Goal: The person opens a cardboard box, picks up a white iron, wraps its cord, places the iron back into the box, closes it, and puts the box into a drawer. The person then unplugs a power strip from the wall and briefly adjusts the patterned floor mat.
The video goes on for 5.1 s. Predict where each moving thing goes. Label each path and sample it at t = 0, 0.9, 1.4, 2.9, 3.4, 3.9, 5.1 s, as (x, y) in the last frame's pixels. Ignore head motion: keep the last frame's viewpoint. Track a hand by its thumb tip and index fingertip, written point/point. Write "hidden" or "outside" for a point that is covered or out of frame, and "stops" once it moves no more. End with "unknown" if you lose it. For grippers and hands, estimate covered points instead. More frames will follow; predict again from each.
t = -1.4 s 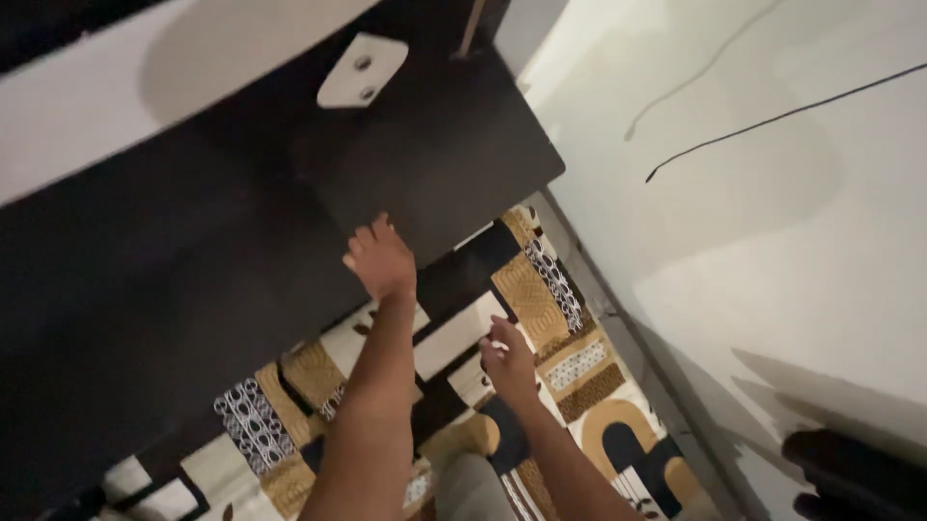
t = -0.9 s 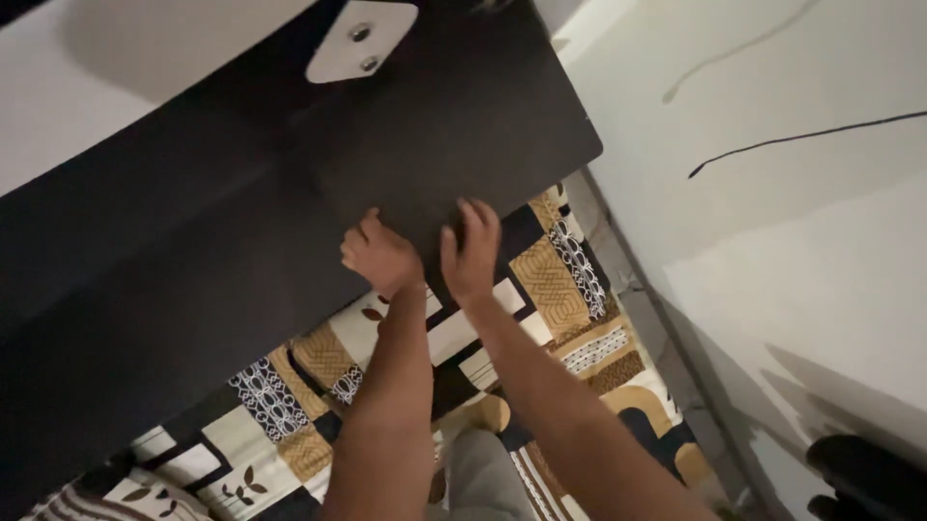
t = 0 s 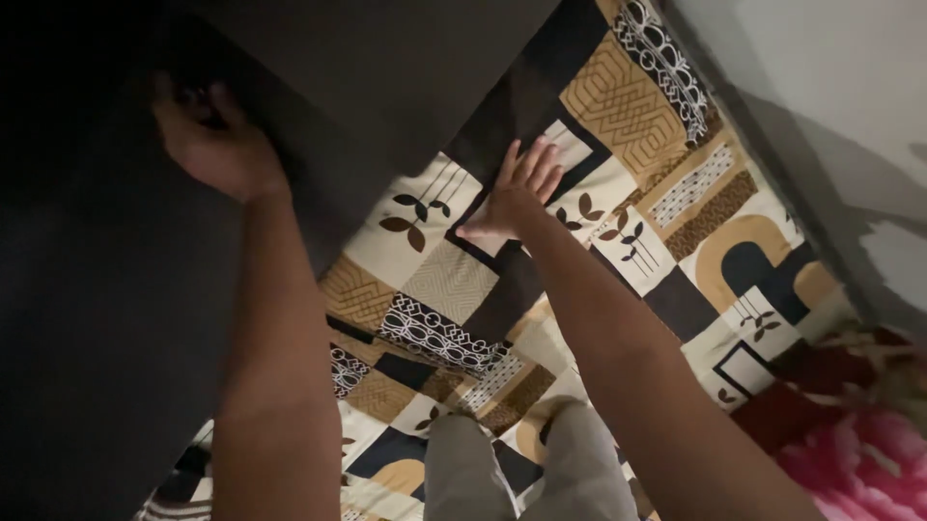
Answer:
left hand: (205, 93)/(165, 84) (505, 264)/(468, 241) (513, 277)/(484, 254) (539, 270)/(522, 274) unknown
right hand: (457, 233)/(519, 142) (694, 226)/(770, 227) (688, 245)/(766, 233) (688, 427)/(710, 417) (673, 419)/(697, 418) (651, 413)/(671, 401) (645, 426)/(669, 415)

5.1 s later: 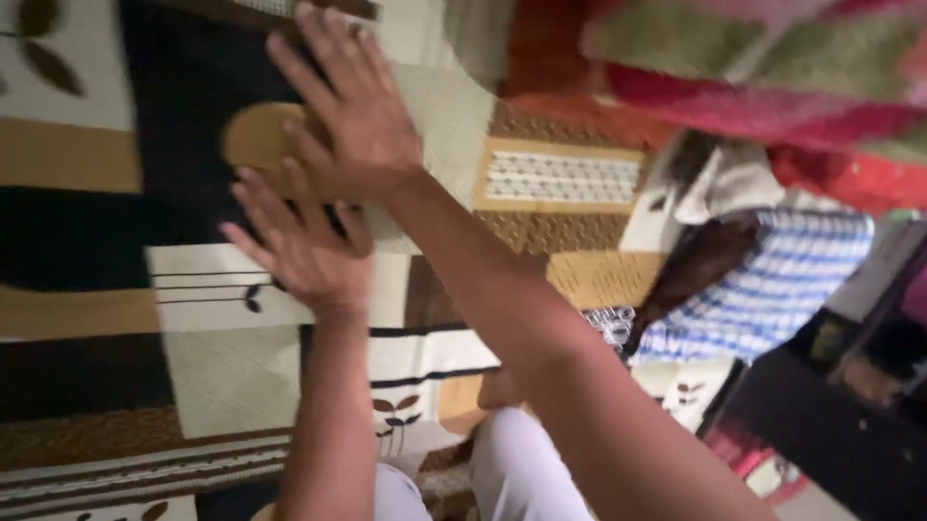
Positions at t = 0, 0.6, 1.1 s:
folded pink floral blanket: (753, 69) (750, 69) (796, 64)
right hand: (306, 124)/(299, 42) (572, 178)/(598, 156) (551, 166)/(583, 132)

